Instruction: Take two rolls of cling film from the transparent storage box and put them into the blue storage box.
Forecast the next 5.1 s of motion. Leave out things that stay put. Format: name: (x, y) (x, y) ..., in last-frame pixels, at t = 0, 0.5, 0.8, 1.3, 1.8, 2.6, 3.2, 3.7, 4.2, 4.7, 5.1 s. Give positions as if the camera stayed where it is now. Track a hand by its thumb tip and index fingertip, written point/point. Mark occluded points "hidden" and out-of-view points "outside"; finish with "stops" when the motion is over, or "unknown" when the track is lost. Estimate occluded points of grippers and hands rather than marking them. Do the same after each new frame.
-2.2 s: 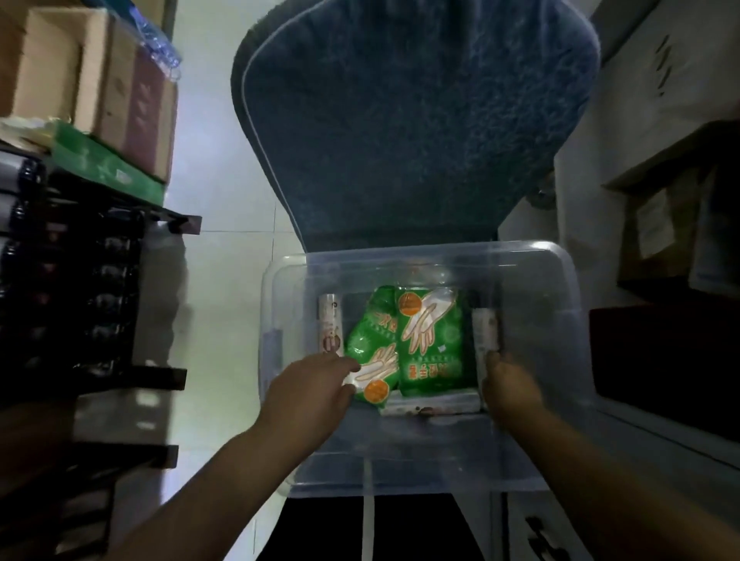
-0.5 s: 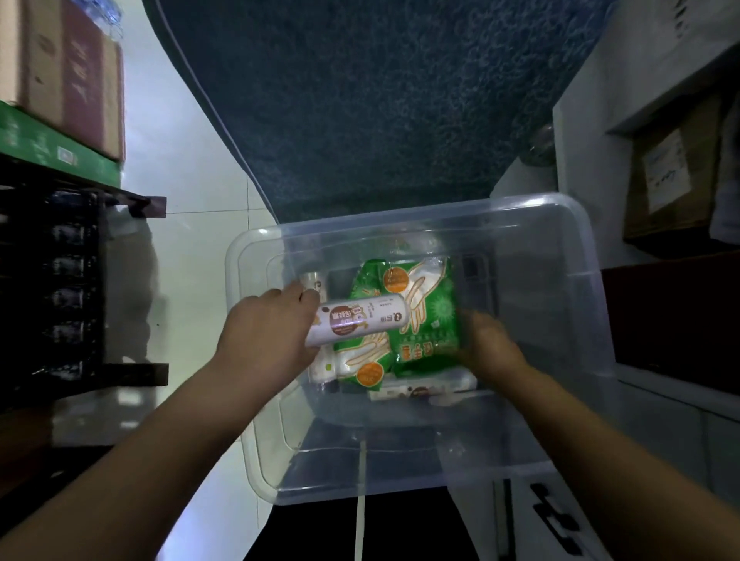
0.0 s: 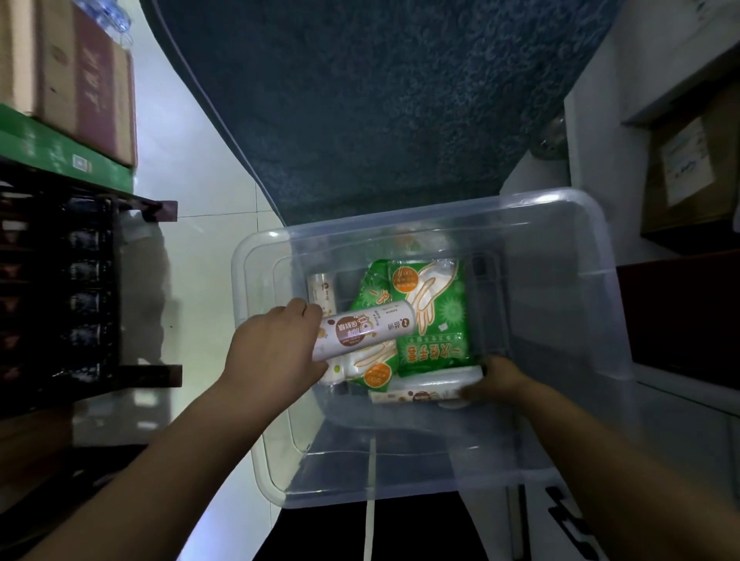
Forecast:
labeled cling film roll: (356, 331) (354, 348) (430, 387) hidden hidden hidden hidden hidden hidden hidden hidden
labeled cling film roll: (425, 386) (469, 391) outside hidden hidden hidden hidden hidden hidden hidden hidden
left hand: (324, 364)/(315, 322) (322, 385)/(301, 317) (391, 396)/(340, 319) unknown
right hand: (457, 395)/(468, 369) (507, 378)/(529, 358) outside unknown

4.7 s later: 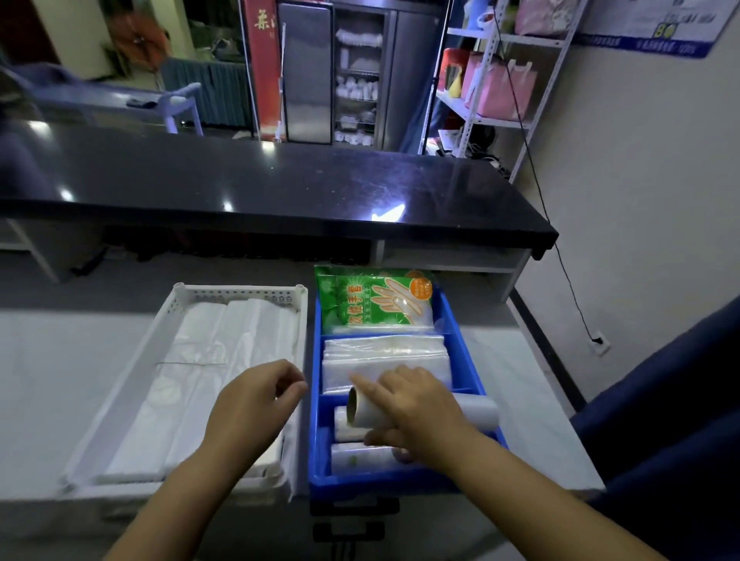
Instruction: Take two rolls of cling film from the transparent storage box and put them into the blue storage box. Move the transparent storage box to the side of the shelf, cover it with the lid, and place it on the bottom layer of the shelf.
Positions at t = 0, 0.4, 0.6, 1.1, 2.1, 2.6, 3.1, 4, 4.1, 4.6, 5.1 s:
plain cling film roll with cardboard core: (423, 411) (409, 426) (409, 429) hidden hidden hidden hidden hidden hidden (413, 421) (413, 421)
left hand: (302, 385)/(306, 388) (280, 404)/(285, 410) (283, 408)/(290, 412) (190, 513)/(193, 508) unknown
right hand: (362, 441)/(353, 373) (343, 463)/(332, 402) (344, 454)/(332, 398) (308, 420)/(312, 411) outside outside outside outside outside outside outside

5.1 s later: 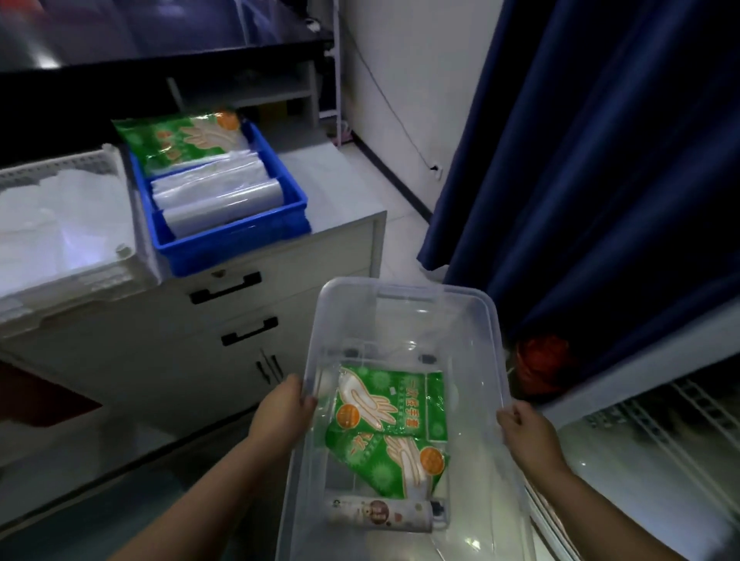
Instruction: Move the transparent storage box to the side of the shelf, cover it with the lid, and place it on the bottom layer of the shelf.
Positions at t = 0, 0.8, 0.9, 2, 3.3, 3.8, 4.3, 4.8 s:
transparent storage box: (405, 428) (480, 279) (476, 263) (419, 163) (336, 98) (295, 84) (247, 70) (192, 62)
left hand: (313, 391)/(306, 393) (410, 207)/(400, 211) (411, 187)/(402, 190) (384, 119)/(382, 121) (308, 65)/(302, 67) (261, 55)/(257, 59) (213, 42)/(207, 45) (159, 41)/(157, 45)
right hand: (500, 416)/(506, 431) (564, 231)/(556, 237) (559, 213)/(552, 221) (472, 108)/(471, 108) (357, 53)/(354, 53) (310, 45)/(310, 42) (260, 35)/(261, 35) (198, 28)/(196, 24)

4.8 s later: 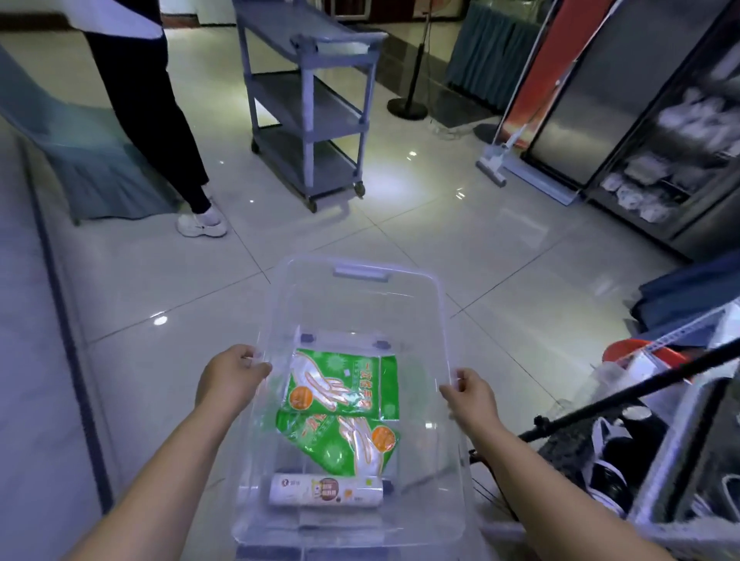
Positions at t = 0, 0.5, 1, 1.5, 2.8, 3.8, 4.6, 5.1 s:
transparent storage box: (353, 405) (322, 263) (419, 223) (506, 196) (570, 279) (554, 313) stops
transparent box lid: hidden hidden (601, 401) (601, 401) (601, 401) (601, 401) (622, 397) (601, 360)
left hand: (262, 367)/(256, 366) (263, 229)/(262, 222) (379, 187)/(374, 186) (474, 163)/(471, 161) (549, 252)/(546, 253) (541, 284)/(541, 278) (571, 302)/(581, 303) (583, 298)/(593, 302)
right hand: (442, 388)/(444, 382) (393, 270)/(395, 260) (477, 232)/(478, 227) (556, 214)/(562, 209) (600, 300)/(603, 304) (584, 334)/(586, 340) (604, 368)/(604, 361) (575, 342)/(578, 339)

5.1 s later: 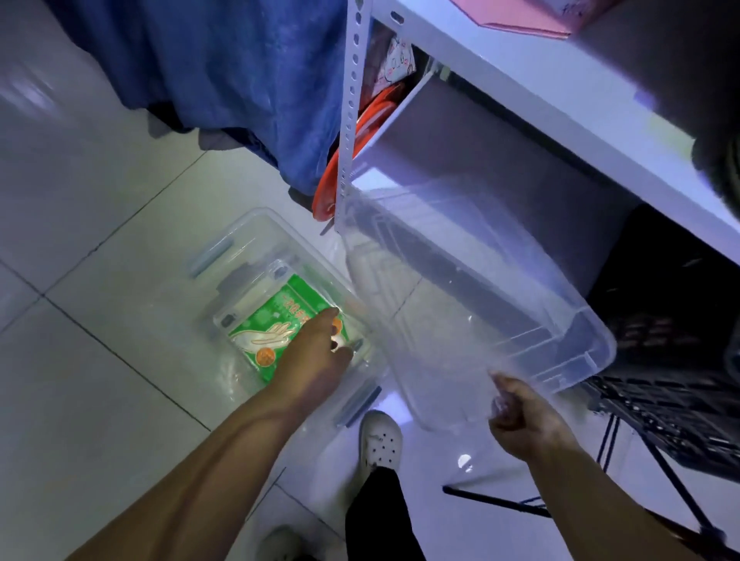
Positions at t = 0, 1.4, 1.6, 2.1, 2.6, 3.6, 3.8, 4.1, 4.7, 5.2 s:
transparent storage box: (289, 330) (289, 330) (289, 330) (289, 330) (289, 330) (289, 330) (289, 330) (289, 330) (309, 313) (317, 339)
transparent box lid: (474, 301) (275, 320) (277, 321) (304, 313) (308, 312) (307, 306) (309, 305) (308, 306) (307, 310) (319, 329)
left hand: (349, 345)/(338, 305) (237, 397)/(226, 407) (235, 400)/(223, 401) (280, 399)/(241, 384) (310, 387)/(316, 336) (278, 349)/(288, 315) (218, 295)/(209, 259) (223, 286)/(196, 262) (214, 278)/(207, 271) (221, 284)/(208, 293)
right hand: (486, 377)/(506, 388) (337, 397)/(354, 410) (338, 400)/(349, 412) (386, 364)/(393, 366) (391, 364)/(407, 359) (361, 350)/(379, 324) (289, 328)/(299, 303) (283, 325)/(292, 300) (398, 352)/(416, 347) (421, 373)/(416, 390)

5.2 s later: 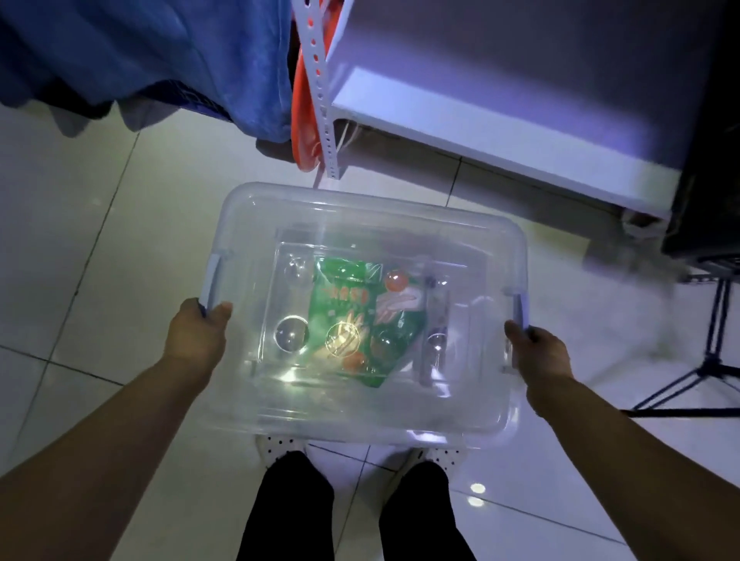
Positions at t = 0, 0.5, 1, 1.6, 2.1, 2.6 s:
transparent storage box: (365, 320) (556, 298) (634, 218) (590, 176) (567, 89) (536, 28)
transparent box lid: (365, 312) (582, 288) (662, 190) (621, 138) (608, 16) outside
left hand: (224, 300)/(214, 316) (342, 116)/(308, 136) outside (492, 210)/(462, 207) (446, 122)/(418, 127) outside
right hand: (509, 322)/(508, 344) outside/(738, 427) outside outside (618, 159)/(592, 169) (577, 94)/(557, 84)

